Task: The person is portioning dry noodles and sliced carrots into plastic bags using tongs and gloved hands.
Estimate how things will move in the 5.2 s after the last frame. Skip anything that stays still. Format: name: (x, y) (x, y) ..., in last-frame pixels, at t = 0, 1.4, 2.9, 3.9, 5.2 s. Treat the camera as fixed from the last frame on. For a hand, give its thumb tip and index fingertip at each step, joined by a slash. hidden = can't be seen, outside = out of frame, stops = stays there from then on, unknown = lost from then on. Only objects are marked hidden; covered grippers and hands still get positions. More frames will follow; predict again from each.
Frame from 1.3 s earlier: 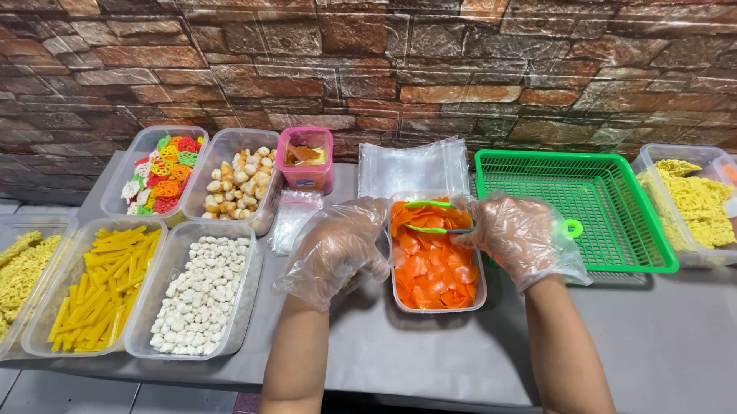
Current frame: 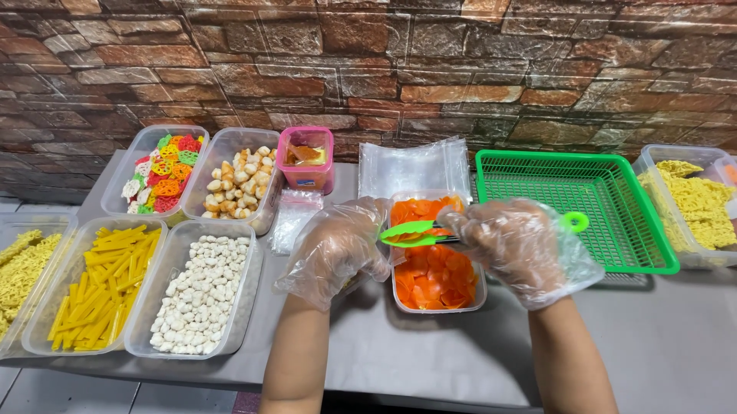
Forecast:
green-tipped tongs: (455, 236) (462, 232) (480, 225) (454, 231) (461, 233)
left hand: (386, 266)/(368, 256) (395, 252)/(379, 273) (348, 262)/(332, 265) (353, 242)/(342, 251) (381, 254)/(374, 269)
right hand: (445, 236)/(465, 237) (445, 263)/(449, 217) (470, 241)/(463, 210) (457, 223)/(459, 216) (450, 244)/(465, 232)

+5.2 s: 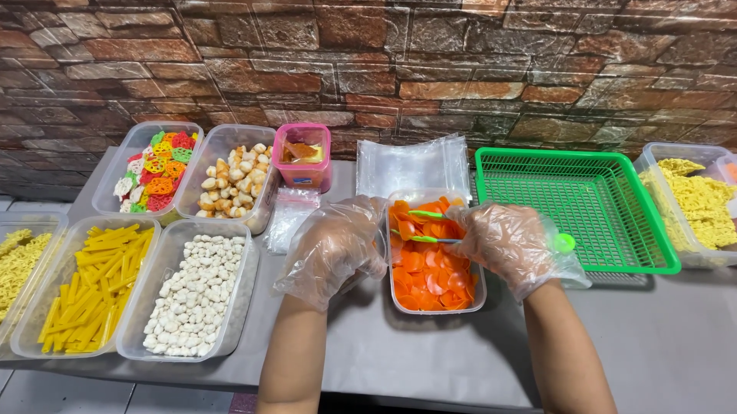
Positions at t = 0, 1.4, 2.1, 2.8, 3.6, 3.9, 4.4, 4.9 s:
green-tipped tongs: (461, 233) (478, 231) (446, 233) (507, 221) (491, 231) (487, 244) (465, 240) (466, 241)
clear plastic bag of noodles and carrot slices: (360, 255) (362, 255) (363, 256) (363, 258) (318, 256) (325, 255) (348, 247) (357, 258)
left hand: (380, 257)/(372, 273) (345, 255)/(337, 263) (396, 259)/(385, 269) (369, 295)/(372, 209) (293, 227)/(292, 195) (326, 236)/(306, 192) (378, 260)/(368, 197) (386, 294)/(389, 225)
right hand: (449, 245)/(465, 233) (464, 256)/(490, 231) (448, 224)/(442, 236) (488, 235)/(494, 194) (470, 254)/(481, 199) (466, 279)/(476, 208) (439, 269)/(461, 216) (446, 259)/(457, 226)

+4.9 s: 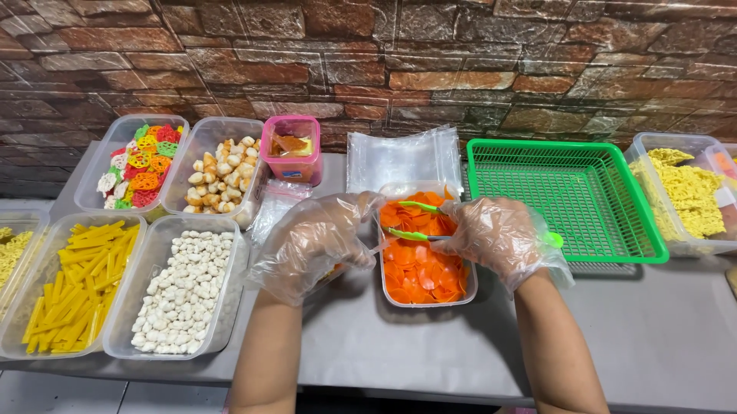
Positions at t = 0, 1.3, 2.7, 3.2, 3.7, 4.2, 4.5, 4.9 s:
green-tipped tongs: (455, 229) (466, 225) (479, 220) (469, 223) (470, 221) (489, 230) (486, 223) (492, 226)
left hand: (375, 282)/(377, 214) (373, 271)/(376, 211) (377, 264)/(383, 213) (375, 263)/(383, 214) (371, 262)/(382, 216) (372, 264)/(371, 251) (372, 247)/(372, 267) (371, 252)/(367, 253)
right hand: (436, 247)/(447, 214) (446, 242)/(456, 219) (464, 237)/(465, 210) (469, 243)/(481, 217) (465, 240)/(463, 203) (471, 255)/(481, 214) (473, 242)/(489, 223) (476, 239)/(503, 222)

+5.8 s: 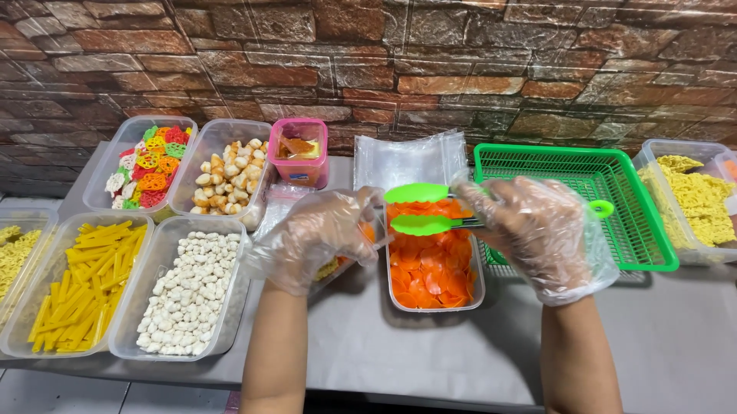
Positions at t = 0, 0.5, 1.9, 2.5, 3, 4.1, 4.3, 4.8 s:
green-tipped tongs: (474, 217) (490, 210) (469, 224) (477, 224) (480, 225) (455, 221) (447, 213) (523, 234)
clear plastic bag of noodles and carrot slices: (351, 245) (328, 226) (349, 241) (347, 243) (347, 245) (345, 248) (343, 249) (351, 246)
left hand: (367, 260)/(377, 211) (323, 190)/(317, 152) (384, 259)/(383, 210) (382, 260)/(383, 212) (383, 264)/(382, 214) (376, 261)/(386, 210) stops
right hand: (477, 230)/(464, 194) (472, 224)/(480, 173) (447, 244)/(465, 213) (465, 238)/(493, 228) (471, 231)/(503, 228) (457, 217)/(446, 200) (452, 209)/(439, 195) (524, 262)/(522, 201)

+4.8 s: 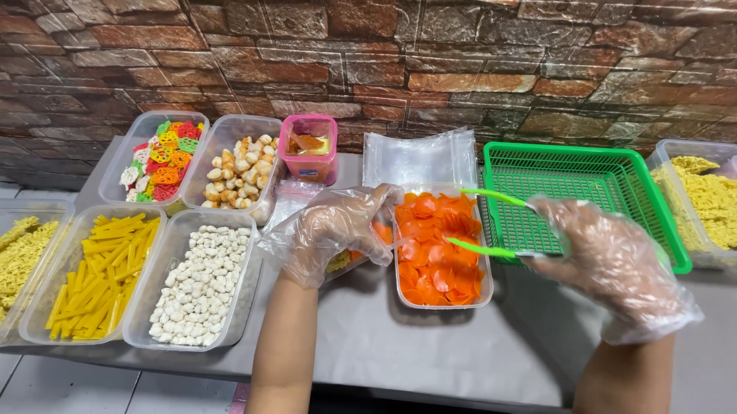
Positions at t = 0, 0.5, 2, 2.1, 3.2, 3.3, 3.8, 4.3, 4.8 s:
green-tipped tongs: (536, 236) (581, 315) (599, 312) stops
clear plastic bag of noodles and carrot slices: (360, 244) (361, 243) (356, 202) (361, 184) (408, 111) (409, 110) (406, 118) stops
left hand: (385, 262)/(400, 207) (384, 265)/(399, 207) (378, 193)/(352, 151) (372, 185)/(350, 151) (390, 173)/(370, 146) (390, 173)/(369, 144) (421, 233)/(394, 224) (416, 244)/(392, 235) (415, 243)/(395, 235)
right hand: (535, 263)/(534, 202) (571, 339)/(566, 276) (391, 169)/(395, 166) (400, 154)/(405, 150) (443, 103)/(453, 63) (444, 108)/(461, 58) (475, 170)/(477, 197) (471, 247)/(484, 264) (475, 238)/(483, 249)

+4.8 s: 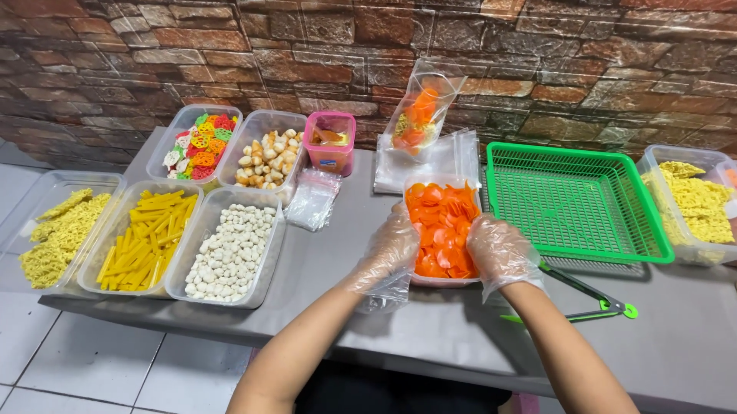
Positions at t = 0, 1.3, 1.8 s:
clear tub of orange carrot slices: (443, 231) (179, 131) (113, 119)
left hand: (422, 226)/(404, 220) (128, 133)/(134, 127) (78, 123)/(76, 120)
right hand: (477, 227)/(484, 239) (216, 130)/(221, 139) (139, 119)/(143, 124)

